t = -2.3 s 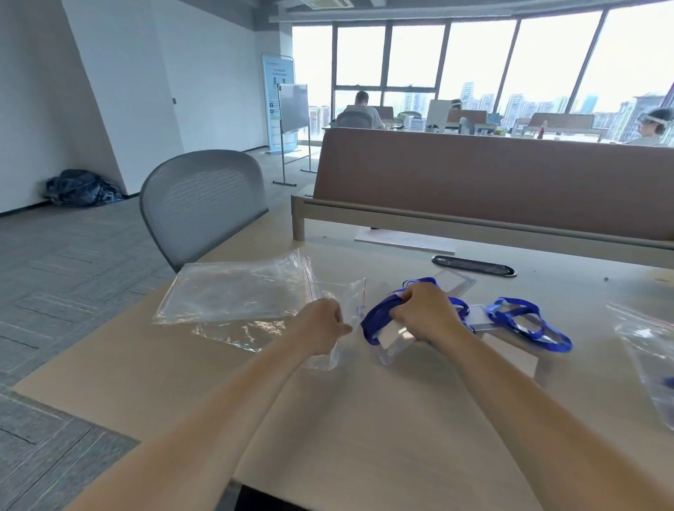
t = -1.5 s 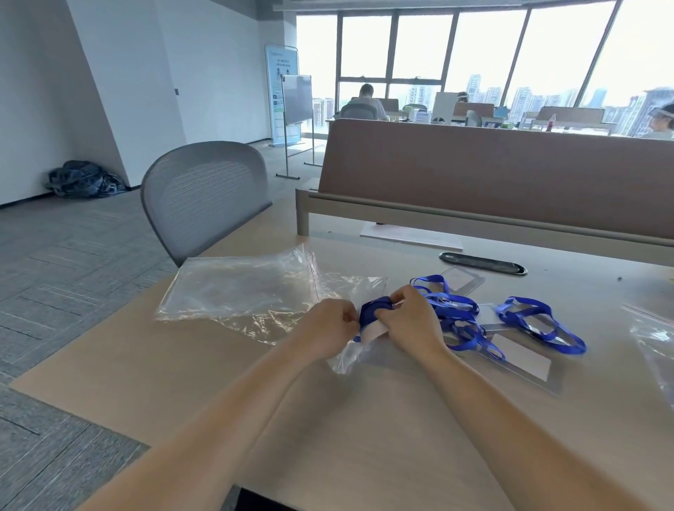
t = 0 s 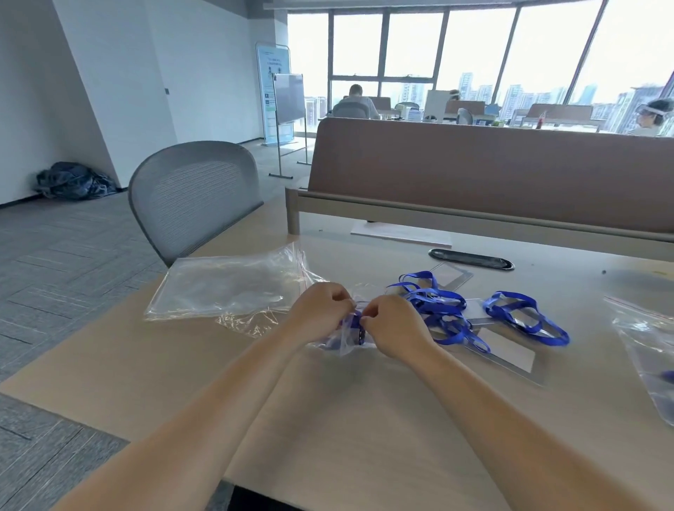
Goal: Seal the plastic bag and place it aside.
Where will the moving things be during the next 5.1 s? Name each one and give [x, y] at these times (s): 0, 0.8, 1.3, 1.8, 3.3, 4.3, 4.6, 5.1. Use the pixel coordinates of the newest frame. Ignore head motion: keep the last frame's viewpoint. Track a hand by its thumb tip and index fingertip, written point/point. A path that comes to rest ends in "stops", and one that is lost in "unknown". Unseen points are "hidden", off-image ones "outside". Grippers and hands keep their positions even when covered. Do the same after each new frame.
clear zip bag: [286, 318] [325, 337] [333, 299] [332, 281] [328, 309] [326, 319] stops
badge wrapped in blue lanyard: [350, 330] [348, 334] [331, 311] [331, 303] [337, 321] [334, 326] stops
left hand: [349, 303]/[350, 313] [343, 323]/[338, 319] [287, 290]/[298, 290] [320, 262]/[303, 256] [294, 302]/[297, 305] [300, 307]/[303, 308] [306, 305]/[308, 311] [302, 310]/[306, 314]
right hand: [370, 317]/[366, 330] [400, 295]/[383, 290] [405, 290]/[390, 292] [381, 251]/[372, 254] [348, 303]/[351, 303] [317, 306]/[317, 307] [310, 308]/[310, 311] [323, 309]/[324, 310]

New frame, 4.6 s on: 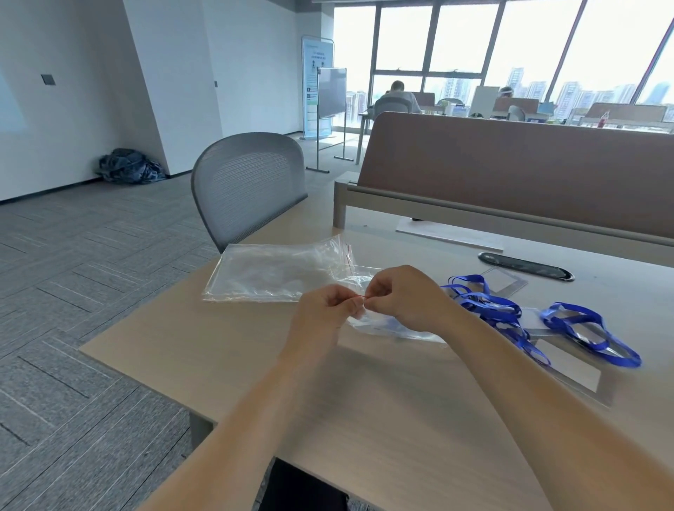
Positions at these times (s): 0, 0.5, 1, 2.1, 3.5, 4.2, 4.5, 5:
clear zip bag: [379, 316] [382, 315] [382, 317] [392, 313] [412, 314] [413, 320] [416, 326] [425, 325]
badge wrapped in blue lanyard: [390, 325] [395, 324] [395, 326] [401, 326] [408, 330] [404, 335] [408, 340] [412, 335]
left hand: [363, 299]/[365, 304] [358, 303]/[363, 308] [366, 306]/[367, 310] [375, 307]/[374, 307] [390, 307]/[392, 319] [390, 309]/[395, 318] [408, 309]/[413, 323] [409, 305]/[419, 318]
right hand: [366, 301]/[367, 304] [380, 304]/[379, 305] [380, 306]/[381, 307] [401, 310]/[401, 312] [423, 313]/[419, 317] [432, 319]/[433, 323] [428, 312]/[423, 315] [443, 312]/[449, 319]

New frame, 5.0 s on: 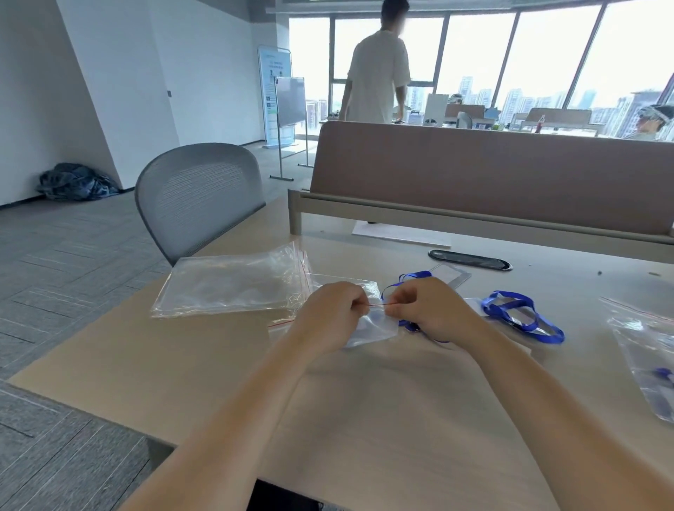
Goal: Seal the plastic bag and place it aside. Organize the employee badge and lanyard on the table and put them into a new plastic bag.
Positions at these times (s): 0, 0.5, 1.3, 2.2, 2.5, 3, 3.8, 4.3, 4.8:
clear zip bag: [363, 321] [362, 318] [343, 266] outside outside outside outside stops
badge wrapped in blue lanyard: [355, 332] [358, 326] [329, 313] outside outside [673, 413] outside stops
clear badge holder with white card: [520, 350] [520, 350] [520, 350] [520, 350] [520, 350] [520, 350] [520, 350] [520, 350] [501, 345]
left hand: [355, 304]/[363, 316] [353, 307]/[362, 316] [296, 211]/[297, 224] outside outside [657, 295]/[628, 264] [570, 308]/[573, 308] [475, 315]/[480, 317] [479, 328]/[480, 325]
right hand: [385, 308]/[391, 314] [385, 307]/[386, 313] [432, 198]/[435, 207] outside outside outside [631, 315]/[644, 301] [514, 341]/[521, 334] [500, 360]/[521, 342]

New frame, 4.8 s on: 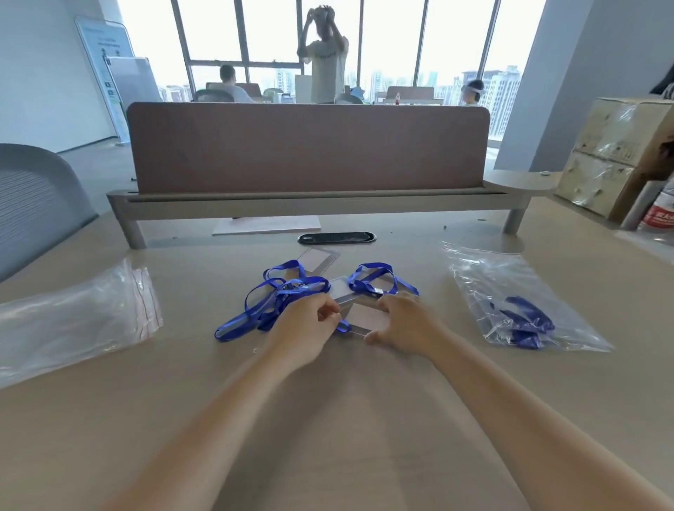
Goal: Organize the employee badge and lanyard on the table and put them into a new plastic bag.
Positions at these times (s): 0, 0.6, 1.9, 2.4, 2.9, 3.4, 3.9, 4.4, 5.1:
clear badge holder with white card: [365, 319] [385, 323] [310, 263] [296, 238] [302, 266] [315, 296] [235, 246] [256, 224] [277, 328]
blue lanyard: [379, 280] [379, 280] [372, 281] [354, 267] [305, 302] [281, 339] [263, 327] [247, 292] [284, 289]
left hand: [337, 311]/[339, 307] [341, 311]/[340, 310] [291, 269]/[295, 266] [263, 245]/[274, 233] [265, 261]/[269, 259] [291, 273]/[282, 280] [237, 250]/[228, 258] [225, 225]/[215, 229] [246, 304]/[244, 299]
right hand: [364, 335]/[382, 310] [396, 312]/[397, 304] [381, 274]/[383, 282] [359, 201]/[357, 209] [315, 228]/[313, 226] [294, 254]/[298, 258] [302, 252]/[321, 257] [239, 313]/[235, 319] [307, 259]/[300, 263]

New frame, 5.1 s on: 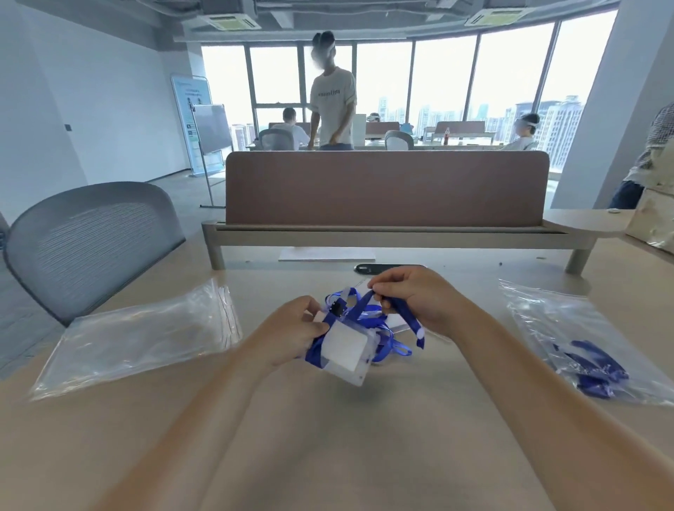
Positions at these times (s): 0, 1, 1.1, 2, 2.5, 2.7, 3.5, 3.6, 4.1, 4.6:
clear badge holder with white card: [347, 349] [348, 361] [353, 366] [337, 358] [290, 353] [264, 358] [266, 315] [267, 314] [262, 315] [257, 313]
blue lanyard: [353, 314] [329, 352] [333, 351] [318, 345] [270, 343] [245, 348] [257, 298] [257, 299] [252, 299] [245, 299]
left hand: [321, 325]/[319, 321] [330, 331]/[333, 325] [331, 335]/[337, 330] [322, 328]/[314, 328] [275, 325]/[268, 320] [250, 330]/[243, 328] [216, 304]/[208, 310] [227, 298]/[210, 313] [205, 310]/[204, 313] [205, 316]/[208, 320]
right hand: [376, 289]/[369, 292] [366, 346]/[365, 346] [366, 336]/[364, 333] [344, 316]/[347, 313] [283, 316]/[284, 317] [260, 325]/[262, 324] [273, 294]/[273, 297] [274, 292]/[273, 295] [268, 292]/[267, 294] [261, 291]/[261, 294]

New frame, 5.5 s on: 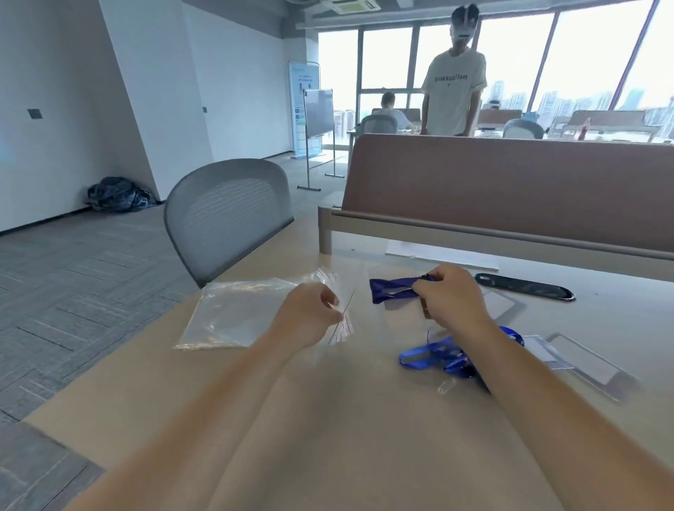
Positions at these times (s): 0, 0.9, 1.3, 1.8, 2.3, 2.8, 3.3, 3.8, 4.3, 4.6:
clear badge holder with white card: [403, 312] [487, 425] [484, 401] [460, 402] [423, 410] [418, 399] [388, 413] [373, 406] [380, 395] [379, 403]
blue lanyard: [394, 289] [471, 396] [471, 378] [460, 379] [433, 396] [428, 393] [396, 407] [389, 399] [410, 391] [408, 401]
clear zip bag: [263, 313] [332, 402] [341, 408] [346, 417] [352, 406] [375, 408] [360, 408] [363, 393] [393, 376] [380, 393]
left hand: [337, 312]/[336, 304] [430, 388]/[420, 392] [414, 410]/[422, 411] [437, 389]/[437, 393] [430, 373]/[438, 378] [414, 353]/[422, 365] [381, 360]/[385, 371] [315, 385]/[329, 389] [354, 338]/[342, 321] [331, 354]/[331, 358]
right hand: [416, 284]/[420, 293] [498, 388]/[506, 395] [507, 384]/[502, 376] [474, 373]/[488, 385] [456, 373]/[447, 380] [463, 361]/[461, 372] [447, 358]/[435, 358] [455, 351]/[440, 354] [442, 329]/[456, 319] [431, 362]/[439, 363]

